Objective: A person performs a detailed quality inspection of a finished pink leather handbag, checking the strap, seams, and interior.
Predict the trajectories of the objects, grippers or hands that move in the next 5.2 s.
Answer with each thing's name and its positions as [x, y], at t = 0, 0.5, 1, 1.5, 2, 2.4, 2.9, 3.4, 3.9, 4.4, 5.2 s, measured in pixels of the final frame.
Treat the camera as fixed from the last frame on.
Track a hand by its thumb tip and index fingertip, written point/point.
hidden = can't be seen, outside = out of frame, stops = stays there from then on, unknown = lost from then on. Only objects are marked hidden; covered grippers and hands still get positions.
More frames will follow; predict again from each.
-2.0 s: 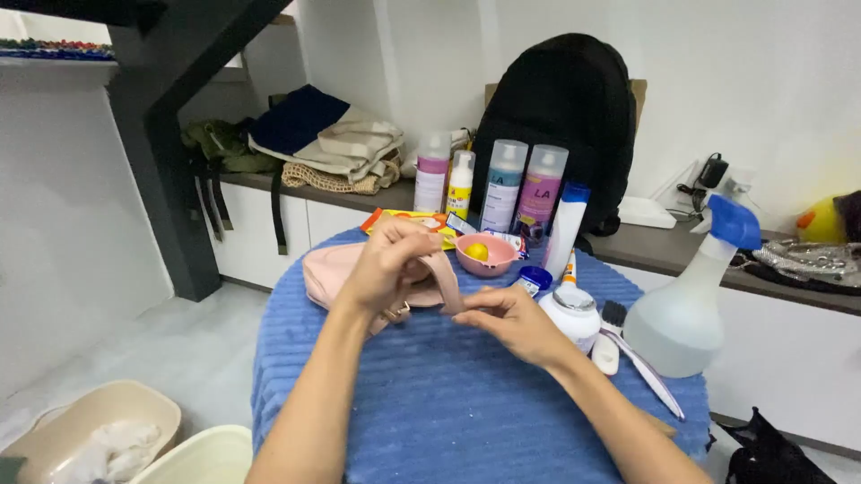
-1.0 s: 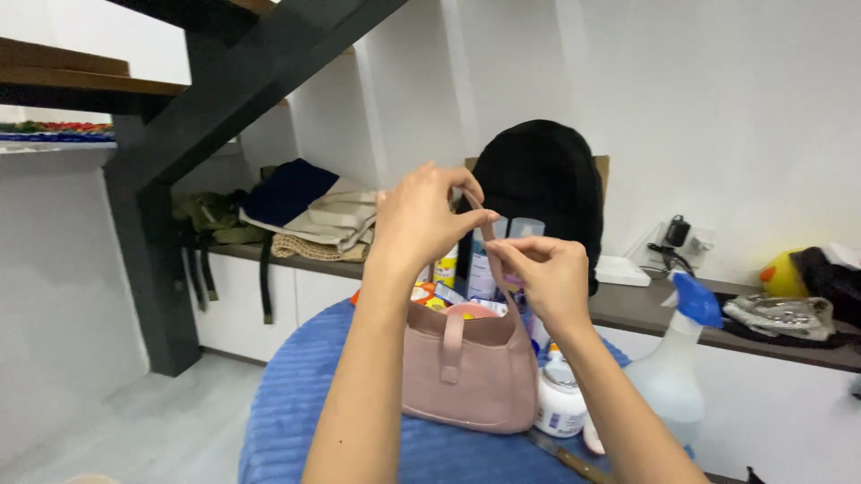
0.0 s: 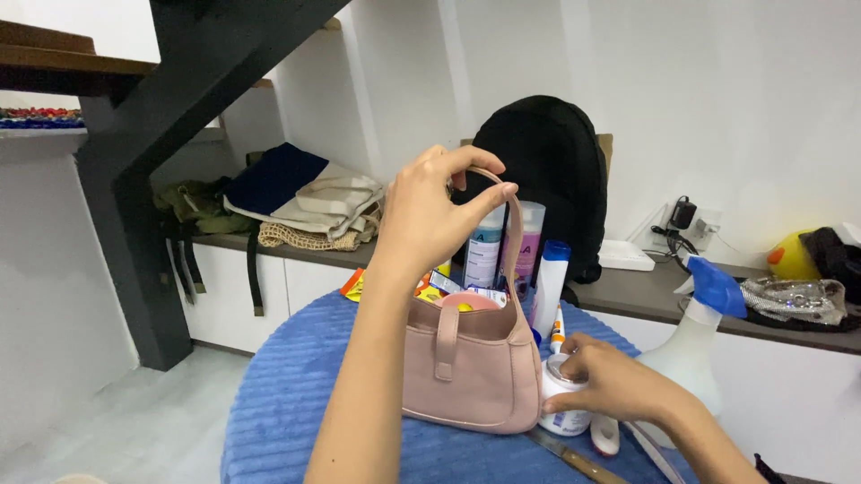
left hand: [511, 187]/[501, 177] [505, 191]/[499, 169] [506, 196]/[500, 169] [517, 180]/[511, 174] [515, 178]/[511, 171] [492, 175]/[492, 172] [519, 186]/[522, 175] [518, 185]/[517, 175] [497, 189]/[498, 179] [491, 182]/[493, 175] [475, 184]/[479, 180]
right hand: [545, 411]/[592, 397] [550, 228]/[551, 225] [532, 228]/[494, 247] [531, 267]/[515, 293] [523, 244]/[504, 253] [504, 273]/[489, 293] [513, 273]/[501, 269] [529, 291]/[519, 301] [505, 265]/[521, 326] [495, 291]/[494, 316] [518, 299]/[527, 327]

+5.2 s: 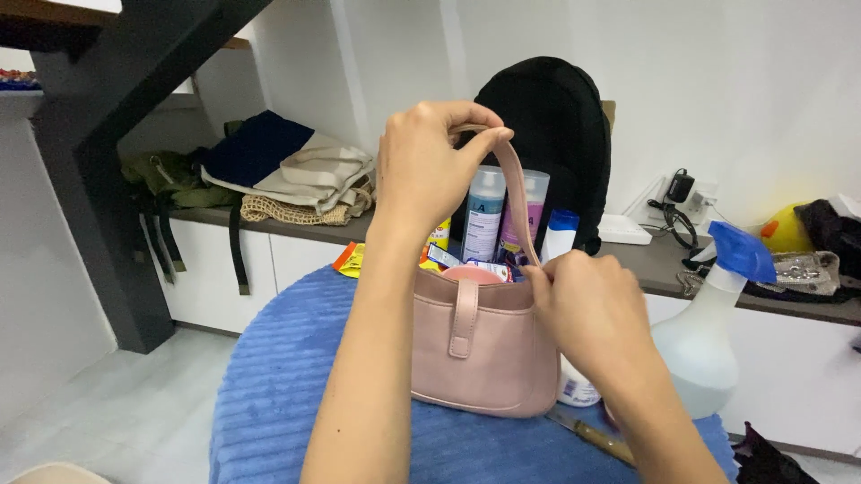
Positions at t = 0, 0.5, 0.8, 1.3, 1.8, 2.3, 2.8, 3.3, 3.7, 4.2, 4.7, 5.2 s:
pink leather handbag: [474, 344] [443, 329] [442, 331] [445, 333] [452, 349] [455, 349] [453, 348] [454, 352] stops
left hand: [498, 135]/[503, 131] [490, 131]/[493, 123] [495, 148]/[500, 129] [490, 141]/[505, 128] [503, 129]/[511, 116] [508, 130]/[516, 118] [503, 130]/[511, 121] [507, 134]/[516, 123] [512, 139]/[527, 129] [501, 134]/[514, 122] [513, 136]/[526, 123] [513, 141]/[529, 126]
right hand: [537, 268]/[545, 298] [492, 260]/[485, 251] [480, 253]/[487, 253] [469, 246]/[463, 250] [505, 269]/[487, 255] [492, 272]/[481, 268] [502, 293]/[483, 259] [503, 258]/[523, 297] [487, 266]/[509, 287] [575, 273]/[570, 279] [557, 347]/[579, 355] [567, 325]/[593, 326]

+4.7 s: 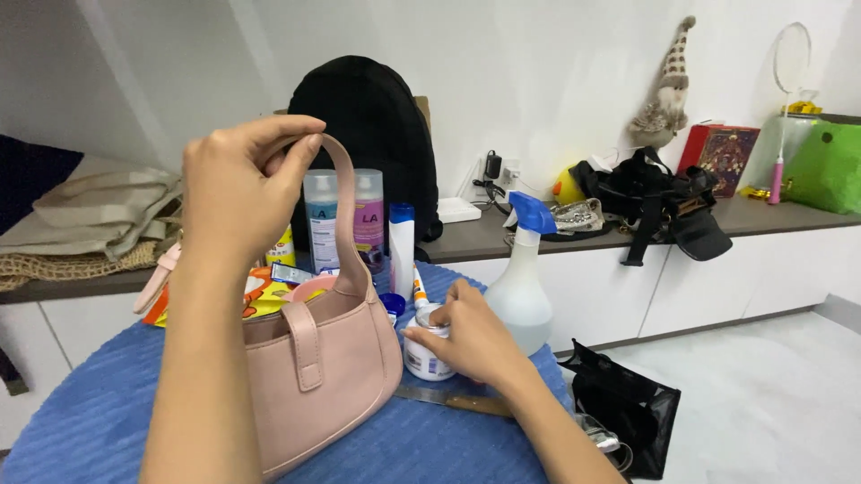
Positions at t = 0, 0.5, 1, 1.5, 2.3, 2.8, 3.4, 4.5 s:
pink leather handbag: [309, 376] [306, 380] [304, 382] [297, 388] [299, 404] [296, 404] [299, 403] [292, 407]
left hand: [309, 140]/[319, 125] [311, 145]/[324, 128] [318, 153]/[297, 105] [371, 337]/[310, 347] [366, 374]/[273, 350] [367, 359]/[284, 351] [371, 365]/[286, 358] [372, 374]/[285, 373]
right hand: [410, 335]/[431, 335] [415, 312]/[437, 306] [427, 293]/[422, 297] [425, 289]/[425, 284] [375, 325]/[355, 283] [356, 401]/[353, 301] [362, 329]/[350, 274] [361, 325]/[338, 289]

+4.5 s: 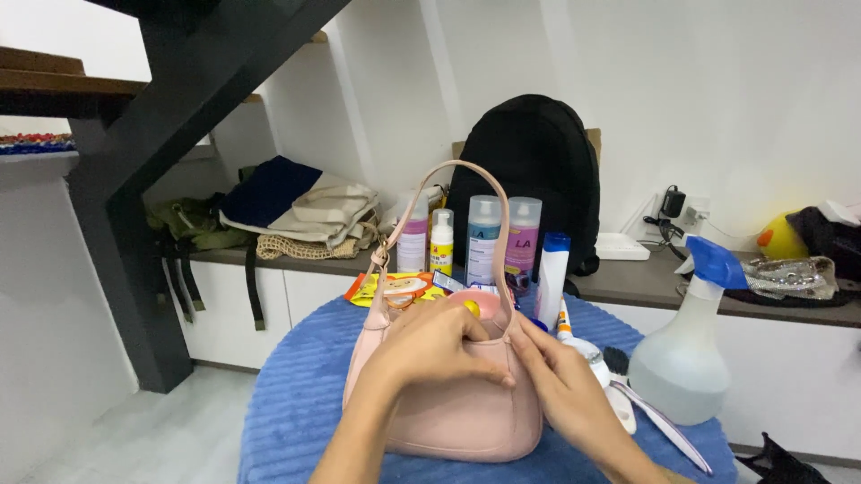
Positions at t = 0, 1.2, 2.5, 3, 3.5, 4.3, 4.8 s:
pink leather handbag: [444, 386] [435, 384] [427, 334] [427, 337] [430, 341] [419, 339] [426, 339]
left hand: [513, 377]/[448, 354] [508, 373]/[441, 341] [443, 316]/[450, 289] [429, 330]/[459, 299] [438, 338]/[484, 292] [444, 351]/[472, 298] [442, 344]/[475, 308]
right hand: [512, 332]/[495, 299] [487, 394]/[505, 306] [545, 377]/[575, 352] [539, 379]/[572, 355] [557, 342]/[554, 337] [482, 281]/[546, 231] [486, 305]/[536, 249]

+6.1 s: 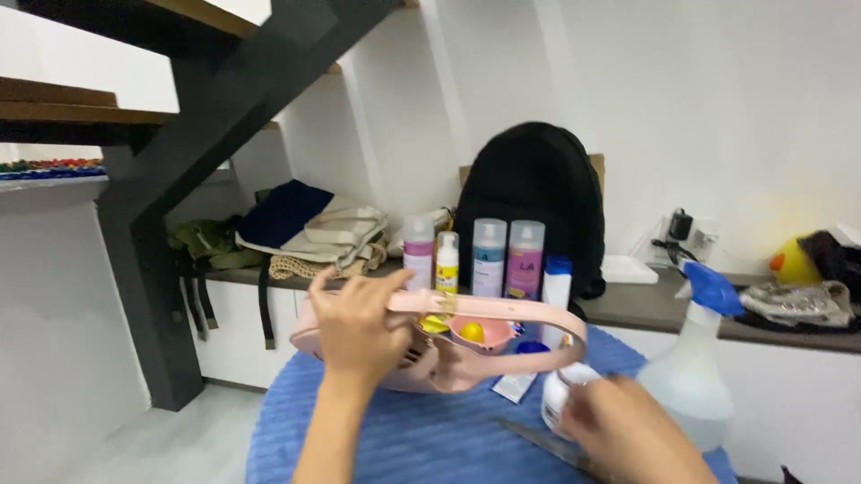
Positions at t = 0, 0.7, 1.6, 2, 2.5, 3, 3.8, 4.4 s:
pink leather handbag: [383, 343] [385, 344] [398, 346] [409, 347] [405, 350] [392, 351] [379, 363] [412, 370]
left hand: [397, 314]/[412, 274] [434, 336]/[446, 307] [454, 349]/[467, 330] [447, 352]/[461, 330] [465, 347]/[464, 332] [456, 340]/[433, 315] [361, 297]/[370, 289] [371, 312]/[326, 277]
right hand: [563, 423]/[579, 434] [481, 461]/[460, 389] [462, 475]/[468, 398] [467, 395]/[484, 375] [446, 399]/[462, 396] [474, 367]/[481, 369] [494, 406]/[480, 399] [544, 384]/[556, 386]

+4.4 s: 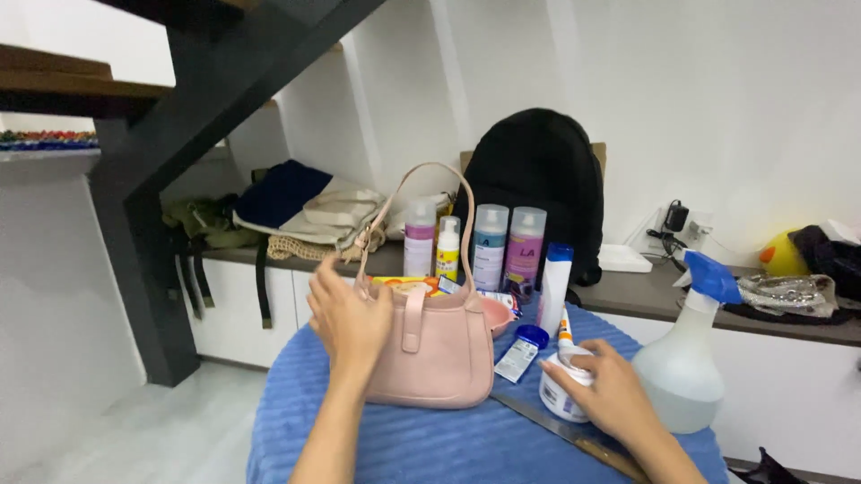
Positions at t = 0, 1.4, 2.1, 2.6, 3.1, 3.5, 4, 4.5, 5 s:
pink leather handbag: [420, 350] [417, 363] [425, 383] [424, 388] [427, 373] [410, 368] [416, 365] [416, 372] [408, 373]
left hand: [380, 292]/[335, 257] [454, 306]/[445, 339] [439, 282]/[440, 293] [448, 301]/[444, 325] [379, 282]/[397, 326] [351, 270]/[401, 273] [363, 270]/[387, 313] [378, 275]/[407, 259] [364, 270]/[367, 322]
right hand: [547, 366]/[557, 368] [522, 312]/[519, 309] [501, 326]/[506, 315] [512, 328]/[505, 325] [443, 426]/[447, 342] [412, 450]/[410, 352] [435, 432]/[430, 348] [422, 444]/[418, 342] [436, 483]/[413, 393]

